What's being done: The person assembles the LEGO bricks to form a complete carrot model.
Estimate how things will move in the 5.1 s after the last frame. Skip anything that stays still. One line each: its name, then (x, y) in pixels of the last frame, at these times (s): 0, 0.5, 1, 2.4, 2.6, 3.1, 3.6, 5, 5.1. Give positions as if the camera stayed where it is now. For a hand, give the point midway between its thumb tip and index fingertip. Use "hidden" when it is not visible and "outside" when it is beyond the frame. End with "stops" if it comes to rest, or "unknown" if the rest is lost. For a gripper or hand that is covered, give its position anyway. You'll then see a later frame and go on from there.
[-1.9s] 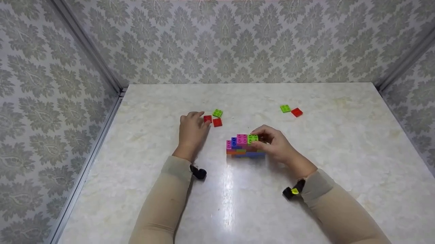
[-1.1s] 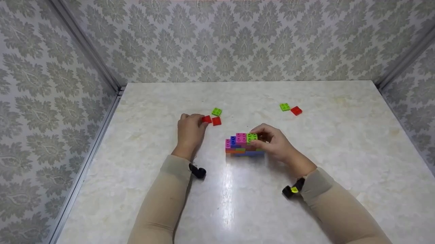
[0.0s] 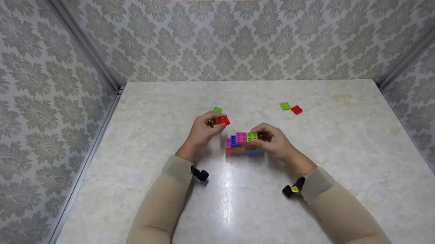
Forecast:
red square LEGO plate: (223, 121) (233, 131) (235, 136) stops
red square LEGO plate: (296, 110) (296, 110) (296, 110) (296, 110) (296, 110) (296, 110) (296, 109) (275, 121) (272, 121)
left hand: (223, 120) (232, 129) (234, 135) stops
right hand: (247, 137) (247, 136) (247, 137) (247, 136) (247, 136) (274, 108) (293, 108) (270, 120) (267, 121)

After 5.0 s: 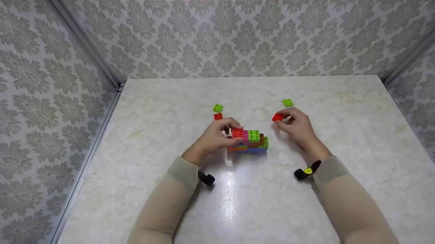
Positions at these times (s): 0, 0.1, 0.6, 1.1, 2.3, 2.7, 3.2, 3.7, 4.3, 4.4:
red square LEGO plate: (277, 118) (275, 118) (264, 125) (260, 133) stops
left hand: (238, 135) (238, 135) (238, 134) (239, 134) (239, 134) (238, 134) (238, 134) (238, 134) (219, 113) (217, 113)
right hand: (272, 117) (269, 118) (258, 125) (255, 132) (252, 134) (252, 133) (252, 134) stops

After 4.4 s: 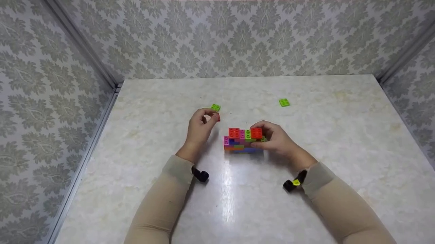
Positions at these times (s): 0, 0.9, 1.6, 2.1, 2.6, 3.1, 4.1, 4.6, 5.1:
red square LEGO plate: (217, 118) (215, 121) (223, 117) (231, 117) (242, 125) (245, 129) stops
left hand: (214, 113) (211, 120) (220, 116) (228, 117) (238, 125) (241, 129) stops

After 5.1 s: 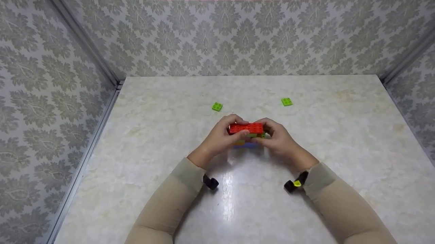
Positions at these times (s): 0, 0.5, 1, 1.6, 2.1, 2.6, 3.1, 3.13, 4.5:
lime green square LEGO plate: (217, 106) (217, 106) (217, 106) (217, 107) (217, 110) (216, 114) (215, 116) (215, 116) (227, 119)
left hand: (245, 128) (245, 128) (228, 112) (212, 106) (214, 112) (213, 114) (214, 114) (213, 114) (229, 122)

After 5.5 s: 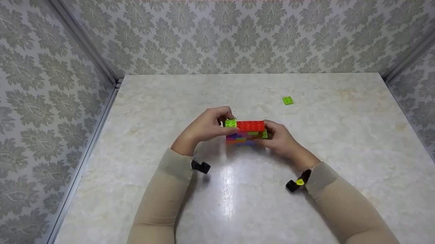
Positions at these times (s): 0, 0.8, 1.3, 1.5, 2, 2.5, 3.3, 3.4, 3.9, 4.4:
lime green square LEGO plate: (287, 100) (287, 100) (287, 100) (287, 100) (287, 100) (287, 100) (287, 99) (287, 100) (287, 99) (281, 107)
left hand: (232, 127) (233, 126) (240, 130) (239, 132) stops
right hand: (249, 133) (249, 133) (249, 132) (249, 133) (249, 132) (268, 112) (281, 99) (281, 100) (280, 99) (273, 107)

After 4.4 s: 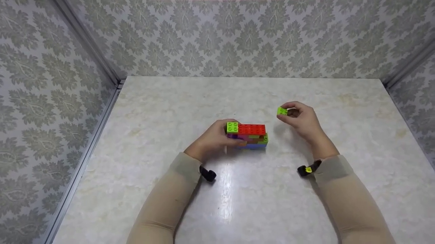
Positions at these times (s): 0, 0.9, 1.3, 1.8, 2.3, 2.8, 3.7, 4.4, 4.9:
multicolored LEGO brick model: (248, 137) (248, 137) (249, 137) (248, 137) (249, 137) (249, 136) (248, 130) (247, 122) (248, 120)
red square LEGO plate: (240, 129) (240, 129) (240, 129) (240, 129) (240, 129) (241, 129) (240, 118) (239, 107) (238, 104)
red square LEGO plate: (260, 129) (260, 129) (260, 129) (260, 129) (260, 129) (257, 129) (257, 118) (257, 107) (257, 105)
red square LEGO plate: (249, 129) (249, 129) (249, 129) (249, 129) (249, 129) (249, 129) (249, 118) (248, 107) (248, 104)
lime green square LEGO plate: (232, 127) (232, 127) (232, 127) (232, 127) (232, 127) (232, 128) (233, 115) (233, 104) (234, 101)
lime green square LEGO plate: (282, 111) (268, 126) (267, 127) (266, 127) (266, 127) (266, 128) (265, 116) (262, 104) (261, 101)
left hand: (241, 137) (241, 136) (241, 137) (241, 137) (241, 136) (236, 138) (231, 129) (229, 121) (229, 118)
right hand: (275, 111) (260, 126) (258, 127) (257, 127) (256, 132) (255, 137) (256, 128) (259, 121) (260, 119)

